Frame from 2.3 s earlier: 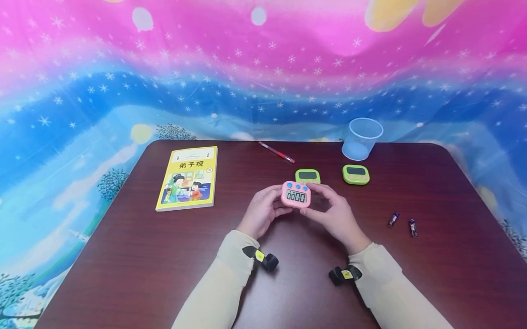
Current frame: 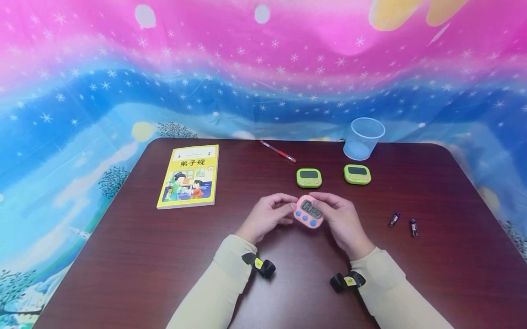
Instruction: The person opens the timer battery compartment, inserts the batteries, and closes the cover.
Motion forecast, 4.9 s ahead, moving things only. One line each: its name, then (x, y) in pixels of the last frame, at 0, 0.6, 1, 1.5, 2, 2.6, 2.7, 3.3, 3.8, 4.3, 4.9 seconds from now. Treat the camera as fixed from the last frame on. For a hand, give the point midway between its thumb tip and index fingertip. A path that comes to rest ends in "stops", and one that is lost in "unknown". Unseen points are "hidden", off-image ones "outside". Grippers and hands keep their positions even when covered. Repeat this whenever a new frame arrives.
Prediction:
pink timer: (309, 211) (299, 201) (295, 196) (280, 186) (255, 175) (252, 169) (253, 170) (256, 172) stops
left hand: (301, 204) (293, 198) (287, 192) (275, 188) (251, 177) (250, 172) (250, 174) (253, 176) (252, 176) (267, 171) (290, 174)
right hand: (313, 198) (312, 197) (309, 197) (292, 185) (267, 173) (264, 170) (264, 171) (268, 172) (271, 174) (285, 173) (314, 170)

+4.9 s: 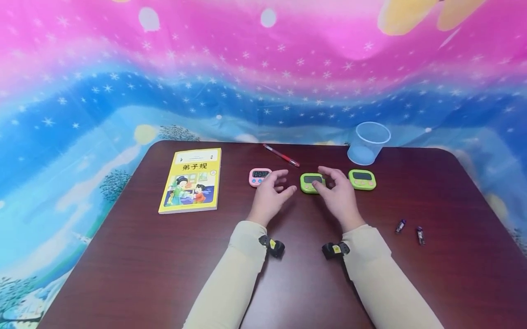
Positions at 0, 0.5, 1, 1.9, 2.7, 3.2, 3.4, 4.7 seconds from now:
green timer: (311, 183) (311, 183) (310, 188) (307, 200) (308, 213) (312, 216) (312, 216) (314, 224)
left hand: (294, 179) (302, 183) (306, 188) (302, 203) (304, 214) (307, 216) (308, 216) (315, 223)
right hand: (319, 175) (326, 183) (325, 188) (322, 204) (324, 219) (322, 219) (323, 220) (315, 226)

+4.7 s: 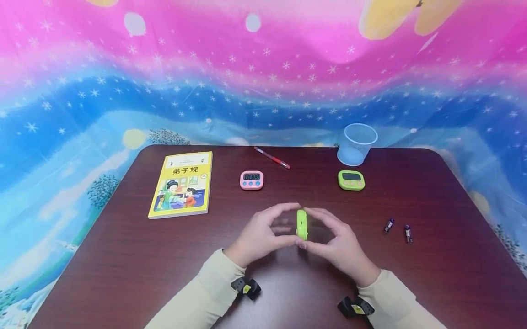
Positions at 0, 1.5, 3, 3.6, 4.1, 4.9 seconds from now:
green timer: (301, 225) (301, 212) (304, 219) (306, 226) (302, 224) (299, 233)
green battery cover: hidden hidden hidden (308, 214) (302, 212) (299, 221)
left hand: (304, 224) (299, 218) (304, 225) (306, 221) (300, 212) (301, 219)
right hand: (303, 227) (316, 213) (315, 216) (315, 216) (309, 215) (303, 220)

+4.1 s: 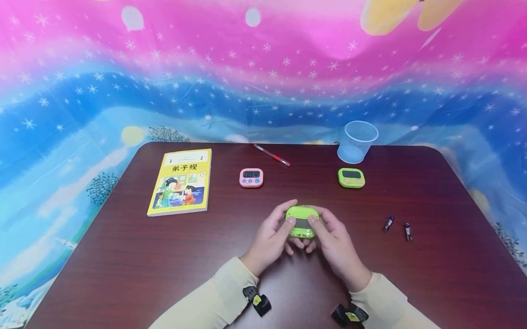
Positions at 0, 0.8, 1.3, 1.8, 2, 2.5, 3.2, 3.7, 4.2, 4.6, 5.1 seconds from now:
green timer: (302, 222) (299, 231) (302, 225) (295, 219) (289, 215) stops
green battery cover: (302, 210) (299, 219) (303, 211) (312, 207) (314, 204) (322, 211) (331, 213) stops
left hand: (300, 210) (301, 217) (307, 218) (297, 217) (292, 213) stops
right hand: (309, 213) (303, 219) (310, 212) (323, 204) (325, 203) (332, 210) (340, 216) (339, 215) (343, 212) (365, 215) (399, 222)

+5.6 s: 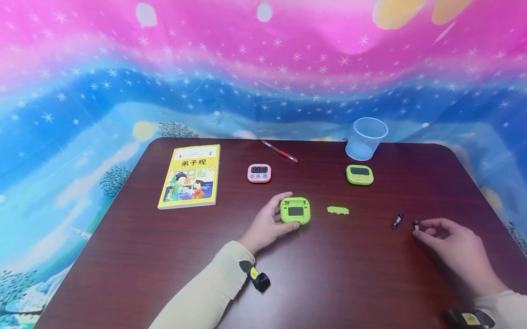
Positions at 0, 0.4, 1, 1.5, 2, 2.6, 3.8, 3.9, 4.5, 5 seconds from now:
small dark battery: (417, 226) (417, 226) (395, 218) (354, 218) (319, 209) (298, 206) stops
right hand: (420, 229) (424, 226) (406, 223) (364, 222) (328, 212) (314, 201) (315, 210) (317, 209) (334, 201) (345, 202)

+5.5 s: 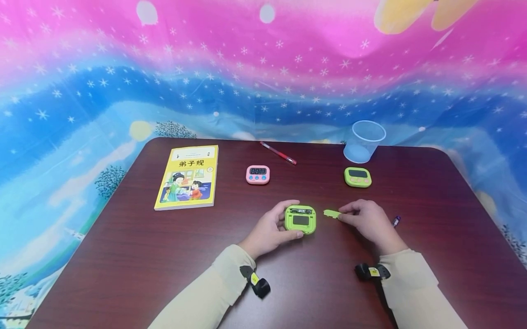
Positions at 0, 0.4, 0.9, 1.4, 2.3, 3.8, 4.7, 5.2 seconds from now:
green battery cover: (332, 214) (327, 208) (309, 210) (304, 211) (299, 210) (302, 209) hidden hidden
left hand: (304, 219) (304, 219) (306, 220) (307, 222) (298, 209) (297, 206) (303, 216) (296, 213)
right hand: (343, 215) (337, 213) (321, 211) (316, 210) (304, 213) (299, 220) (299, 221) (302, 217)

